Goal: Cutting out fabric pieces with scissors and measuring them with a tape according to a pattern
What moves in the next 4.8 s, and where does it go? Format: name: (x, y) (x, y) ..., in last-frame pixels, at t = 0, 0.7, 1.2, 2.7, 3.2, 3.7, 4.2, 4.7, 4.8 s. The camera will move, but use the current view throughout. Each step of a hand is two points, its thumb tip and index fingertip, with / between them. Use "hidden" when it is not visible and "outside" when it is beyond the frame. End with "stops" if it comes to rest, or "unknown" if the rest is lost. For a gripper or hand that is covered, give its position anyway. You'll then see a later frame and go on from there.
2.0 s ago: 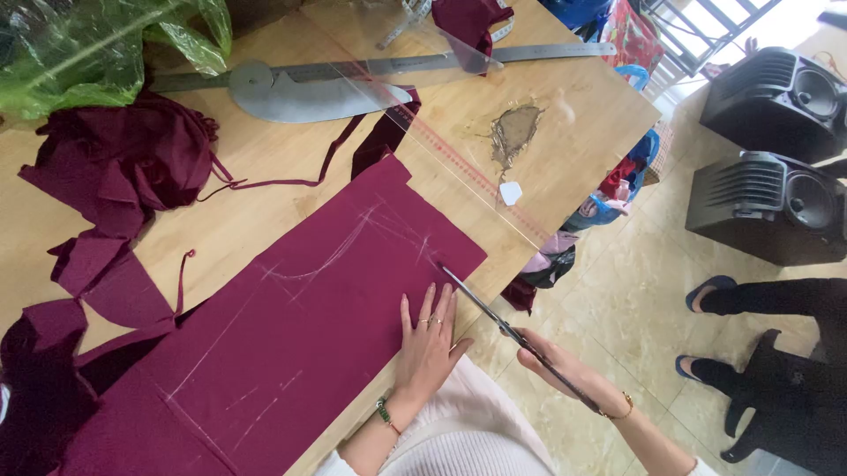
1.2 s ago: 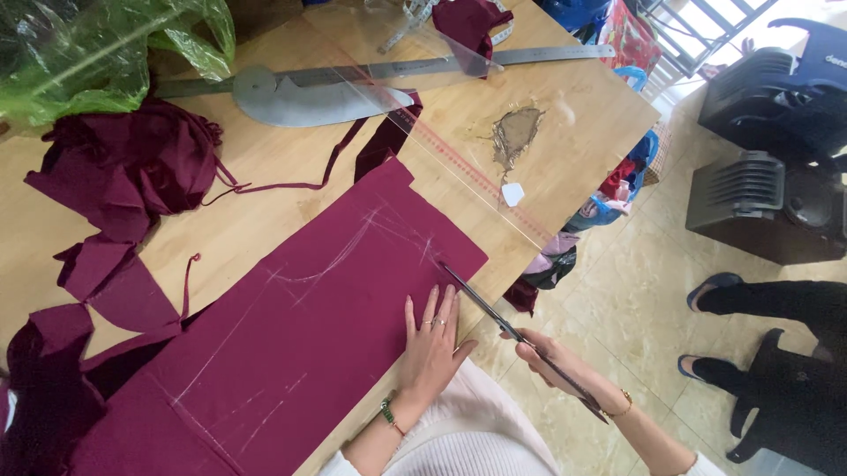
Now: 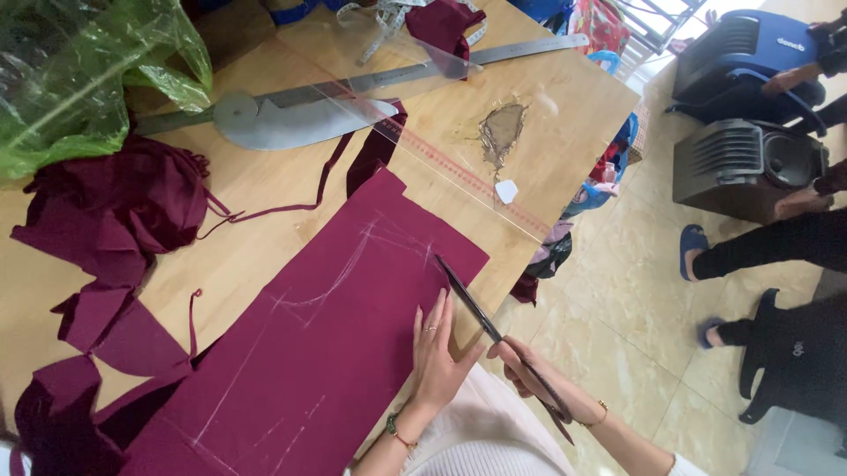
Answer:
large black-handled tailor's scissors: (500, 342) (475, 345) (459, 345) (501, 272) (493, 260) (488, 257) (475, 251) (466, 247) (463, 247)
left hand: (485, 342)/(449, 294) (454, 342)/(433, 294) (445, 345)/(430, 297) (442, 292)/(406, 266) (445, 288)/(397, 265) stops
right hand: (497, 343)/(493, 365) (470, 341)/(475, 365) (459, 336)/(466, 367) (506, 273)/(519, 295) (491, 266)/(504, 284) (488, 260)/(500, 280) (471, 253)/(491, 272) (465, 251)/(480, 271) (460, 250)/(475, 270)

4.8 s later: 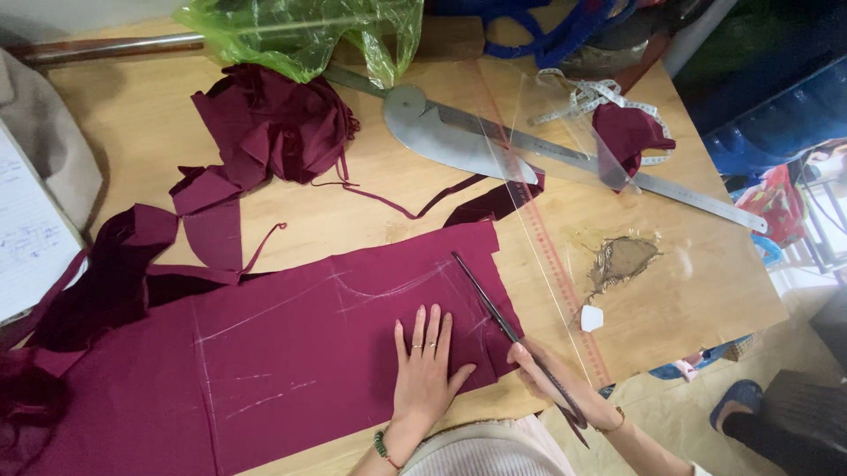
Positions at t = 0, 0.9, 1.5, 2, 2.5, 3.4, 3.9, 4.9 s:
large black-handled tailor's scissors: (517, 344) (534, 379) (565, 290) (538, 261) (537, 261) (513, 288) (502, 298) (471, 339)
left hand: (476, 366)/(448, 313) (474, 400)/(453, 345) (517, 372)/(484, 324) (523, 366)/(493, 322) (524, 366)/(493, 323) (522, 368)/(492, 325) (523, 376)/(495, 327) (500, 398)/(494, 345)
right hand: (514, 346)/(514, 371) (535, 380)/(553, 416) (580, 301)/(557, 289) (554, 274)/(520, 271) (546, 277)/(527, 280) (510, 303)/(526, 300) (499, 311)/(519, 306) (459, 345)/(473, 363)

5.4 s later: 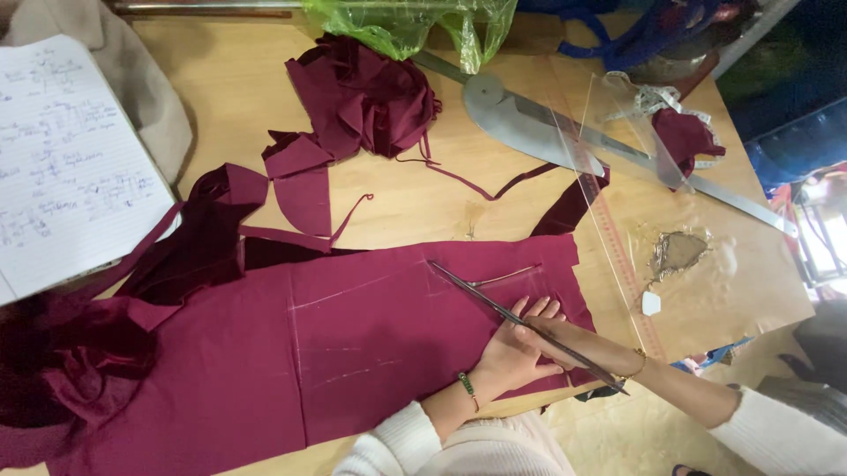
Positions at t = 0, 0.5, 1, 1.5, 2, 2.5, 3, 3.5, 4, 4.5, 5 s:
large black-handled tailor's scissors: (524, 324) (507, 333) (499, 330) (530, 270) (486, 234) (483, 232) (455, 243) (435, 249) (418, 252) (397, 261) (387, 265)
left hand: (565, 368)/(564, 314) (553, 382)/(563, 313) (544, 362)/(559, 319) (492, 327)/(449, 289) stops
right hand: (516, 332)/(511, 327) (516, 356)/(502, 332) (532, 364)/(506, 328) (535, 279)/(560, 286) (495, 245)/(471, 244) (491, 244)/(483, 252) (461, 256)/(444, 248) (437, 264)/(435, 269) (419, 266)/(414, 266) (395, 274)/(416, 271) (383, 280)/(405, 276)

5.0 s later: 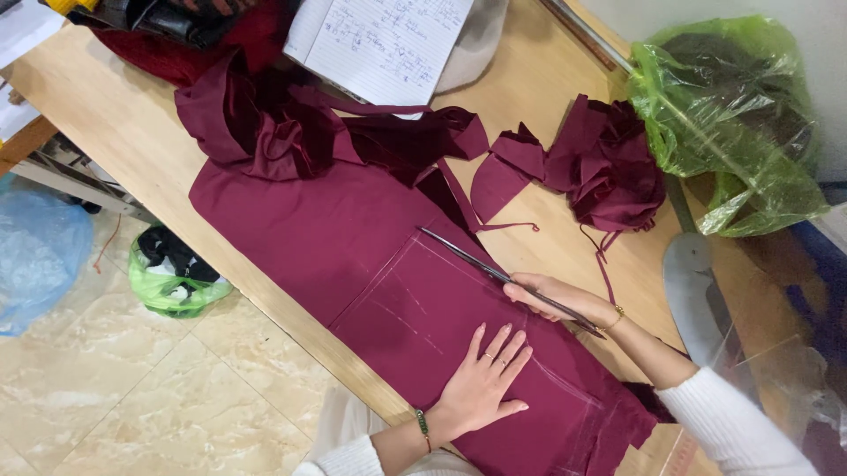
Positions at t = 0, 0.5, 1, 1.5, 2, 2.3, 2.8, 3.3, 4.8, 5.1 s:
large black-handled tailor's scissors: (513, 283) (554, 309) outside outside outside outside outside outside (438, 425) (447, 428)
chalk-marked burgundy bodice piece: (470, 354) (470, 354) (476, 358) (538, 349) (557, 327) (570, 342) (599, 397) (602, 403) (539, 383) (539, 383)
large burgundy fabric length: (311, 206) (311, 206) (311, 206) (311, 206) (311, 206) (311, 206) (311, 206) (311, 206) (407, 195) (453, 187)
left hand: (528, 406)/(530, 347) (529, 403)/(532, 346) (561, 438)/(599, 404) (618, 353)/(649, 334) (551, 357)/(579, 328) (546, 384)/(575, 348) (585, 439)/(614, 403) (592, 442)/(624, 409) (453, 271)/(472, 232) (461, 267)/(472, 228)
right hand: (501, 288)/(515, 303) (543, 319)/(549, 330) outside outside outside outside outside outside (415, 434)/(425, 436) (424, 436)/(433, 436)

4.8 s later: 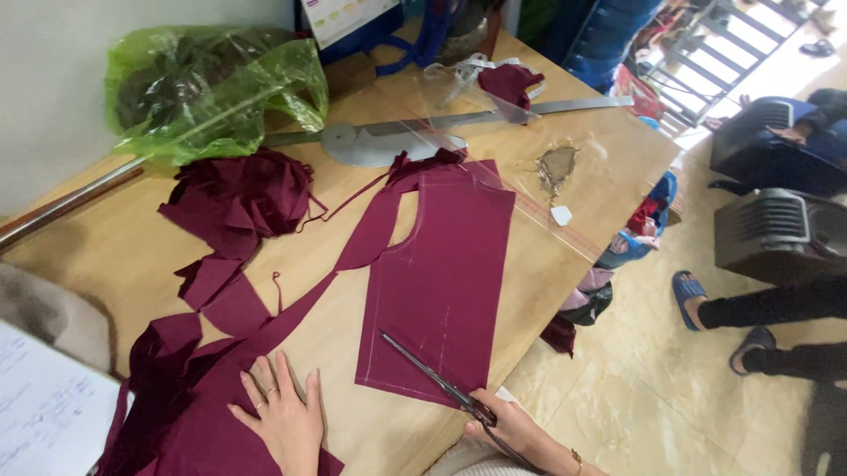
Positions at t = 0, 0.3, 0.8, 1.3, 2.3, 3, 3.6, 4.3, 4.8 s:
large black-handled tailor's scissors: (461, 397) (459, 394) (479, 389) (486, 399) (471, 386) (480, 389) (481, 402) (476, 352) (470, 347)
large burgundy fabric length: (218, 430) (223, 372) (223, 372) (223, 372) outside outside outside outside (214, 312)
left hand: (315, 376)/(277, 354) (315, 363)/(277, 347) (420, 355)/(399, 317) (324, 363)/(297, 339) (347, 434)/(318, 404) (315, 379)/(288, 358) (320, 404)/(297, 384) (255, 466)/outside (303, 266)/(248, 264)
right hand: (465, 425)/(470, 410) (462, 422)/(467, 407) (475, 418)/(485, 407) (480, 416)/(477, 401) (473, 411)/(471, 402) (477, 405)/(469, 399) (489, 429)/(482, 413) (483, 371)/(474, 362) (479, 364)/(468, 354)

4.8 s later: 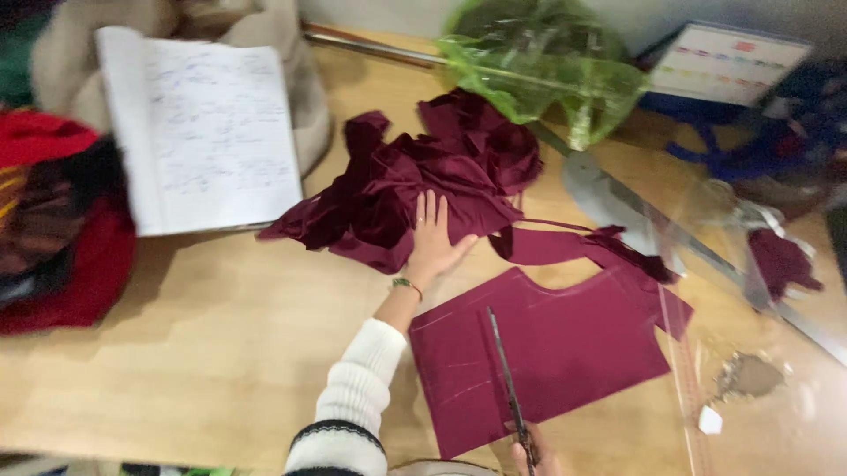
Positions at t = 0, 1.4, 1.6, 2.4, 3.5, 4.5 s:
large black-handled tailor's scissors: (517, 420) (616, 368) (623, 343) (633, 336) stops
chalk-marked burgundy bodice piece: (540, 350) hidden hidden (447, 338) (424, 363) (421, 373)
large burgundy fabric length: (390, 205) (453, 182) (453, 182) (453, 182) (453, 182) (407, 197)
right hand: (514, 442)/(510, 422) (601, 395)/(626, 371) (611, 371)/(642, 346) (612, 406)/(643, 395) (467, 364)/(483, 334) (450, 351)/(481, 298)

